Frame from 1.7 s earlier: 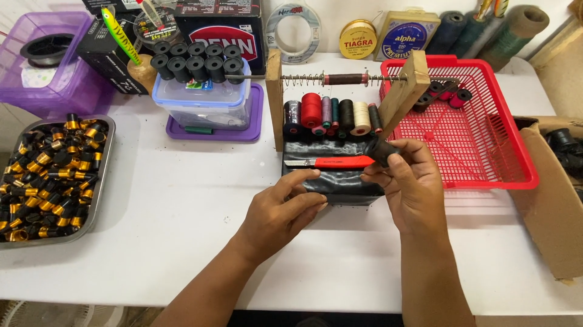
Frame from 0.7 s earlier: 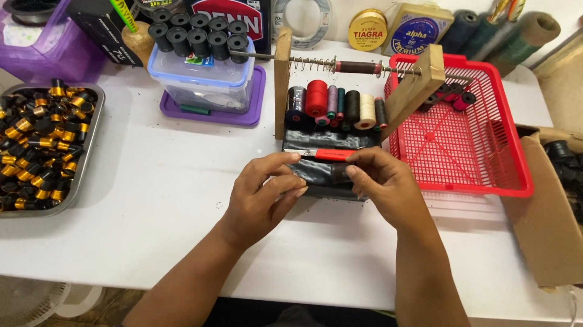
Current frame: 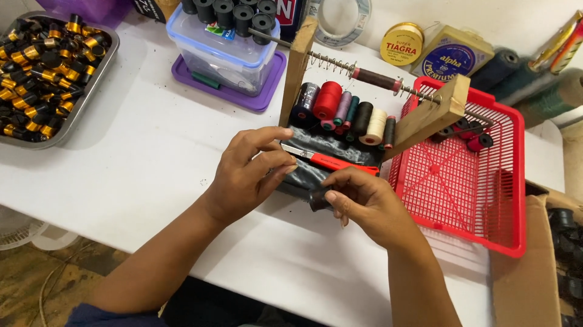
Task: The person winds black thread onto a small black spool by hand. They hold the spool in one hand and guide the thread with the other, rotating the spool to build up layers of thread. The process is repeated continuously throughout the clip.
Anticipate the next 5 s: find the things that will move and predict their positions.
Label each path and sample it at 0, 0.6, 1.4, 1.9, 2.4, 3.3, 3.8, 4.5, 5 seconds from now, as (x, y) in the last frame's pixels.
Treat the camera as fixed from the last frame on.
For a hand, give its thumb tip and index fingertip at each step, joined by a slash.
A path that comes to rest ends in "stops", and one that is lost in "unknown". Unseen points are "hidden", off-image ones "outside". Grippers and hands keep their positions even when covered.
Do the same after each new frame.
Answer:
small black spool: (321, 198) (318, 202) (302, 220) (390, 183) (360, 168) (306, 194) (299, 201) (400, 202) (380, 175)
left hand: (293, 163)/(293, 161) (294, 152)/(294, 152) (274, 151)/(274, 149) (306, 218)/(290, 203) (301, 208)/(304, 204) (283, 162)/(286, 158) (287, 155)/(285, 152) (308, 197)/(313, 163) (308, 204)/(304, 206)
right hand: (329, 198)/(324, 185) (329, 204)/(322, 189) (310, 229)/(308, 212) (412, 189)/(407, 178) (377, 172)/(375, 164) (312, 201)/(315, 186) (304, 212)/(307, 193) (423, 209)/(415, 194) (398, 178)/(398, 172)

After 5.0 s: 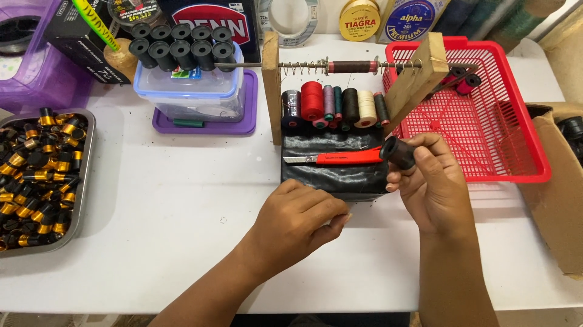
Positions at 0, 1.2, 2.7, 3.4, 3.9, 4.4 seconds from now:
small black spool: (399, 153) (336, 198) (415, 156) (350, 182) (339, 200) (344, 212)
left hand: (345, 210)/(341, 213) (309, 181)/(304, 184) (338, 214)/(337, 205) (321, 203)/(320, 208) (306, 174)/(309, 171) (308, 172)/(310, 167)
right hand: (418, 150)/(415, 144) (348, 201)/(346, 186) (434, 158)/(432, 148) (359, 188)/(359, 173) (348, 207)/(343, 186) (357, 219)/(354, 203)

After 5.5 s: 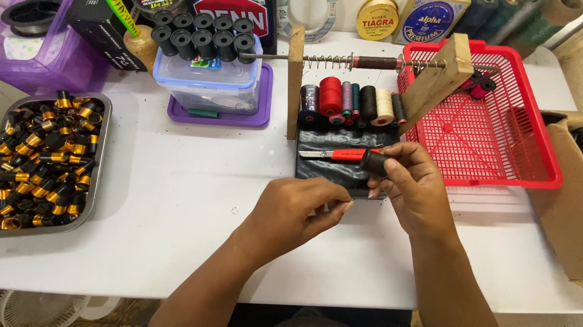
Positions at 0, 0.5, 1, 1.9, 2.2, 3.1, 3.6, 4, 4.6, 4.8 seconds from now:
small black spool: (375, 163) (352, 186) (349, 187) (414, 180) (414, 160) (358, 184) (351, 197) (351, 204) (386, 196) (394, 173)
left hand: (346, 204)/(352, 202) (332, 179)/(336, 177) (329, 172)/(331, 169) (344, 199)/(347, 173) (353, 213)/(354, 210) (338, 187)/(342, 181) (330, 176)/(335, 171) (330, 175)/(334, 169) (337, 180)/(340, 173) (348, 193)/(352, 183)
right hand: (390, 163)/(390, 154) (361, 188)/(360, 171) (356, 196)/(354, 176) (434, 189)/(433, 170) (431, 164)/(430, 151) (367, 190)/(366, 171) (360, 207)/(357, 188) (361, 215)/(356, 195) (402, 206)/(402, 183) (409, 186)/(413, 170)

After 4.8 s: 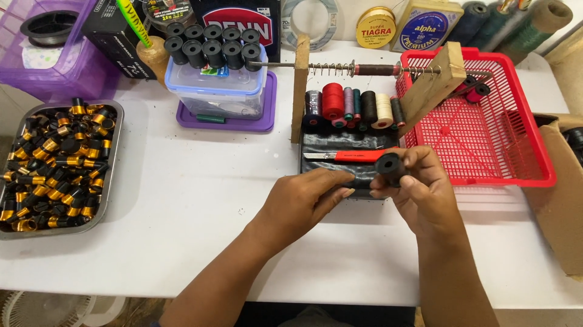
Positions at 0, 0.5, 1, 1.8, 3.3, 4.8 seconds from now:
small black spool: (391, 169) (377, 165) (373, 170) (372, 159) (396, 174) (388, 170)
left hand: (348, 188)/(352, 178) (349, 190)/(359, 178) (359, 197)/(370, 173) (355, 195)/(359, 166) (336, 189)/(341, 180) (341, 200)/(340, 199)
right hand: (406, 181)/(409, 166) (377, 179)/(387, 141) (360, 185)/(379, 170) (372, 177)/(377, 151) (412, 184)/(402, 161) (384, 192)/(401, 167)

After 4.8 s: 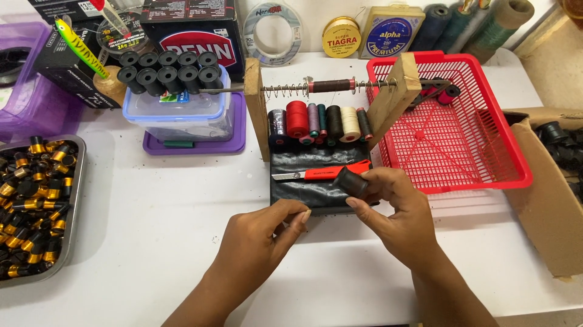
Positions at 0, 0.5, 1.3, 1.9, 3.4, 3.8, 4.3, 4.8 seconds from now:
small black spool: (353, 183) (350, 189) (327, 255) (340, 194) (358, 185) (339, 241) (326, 218) (342, 197)
left hand: (304, 219)/(304, 218) (309, 217)/(310, 217) (284, 193)/(287, 179) (291, 214)/(291, 211) (304, 213)/(305, 203) (293, 205)/(299, 192) (282, 207)/(285, 201) (291, 216)/(292, 210)
right hand: (351, 205)/(365, 178) (357, 209)/(365, 184) (339, 267)/(332, 245) (340, 214)/(351, 189) (371, 198)/(368, 183) (355, 251)/(341, 226) (332, 238)/(333, 210) (342, 217)/(355, 192)

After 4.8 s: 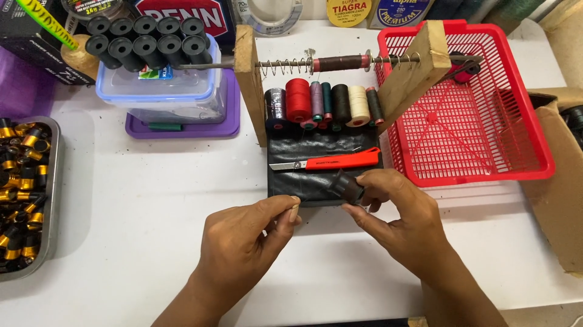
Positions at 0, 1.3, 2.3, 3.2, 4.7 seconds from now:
small black spool: (347, 188) (375, 169) (338, 199) (364, 176) (337, 201)
left hand: (292, 213)/(292, 206) (305, 205)/(308, 196) (284, 207)/(286, 206) (299, 213)/(300, 215) (292, 213)/(291, 208)
right hand: (347, 210)/(363, 183) (378, 194)/(393, 168) (341, 223)/(348, 194) (359, 198)/(379, 175) (342, 224)/(346, 196)

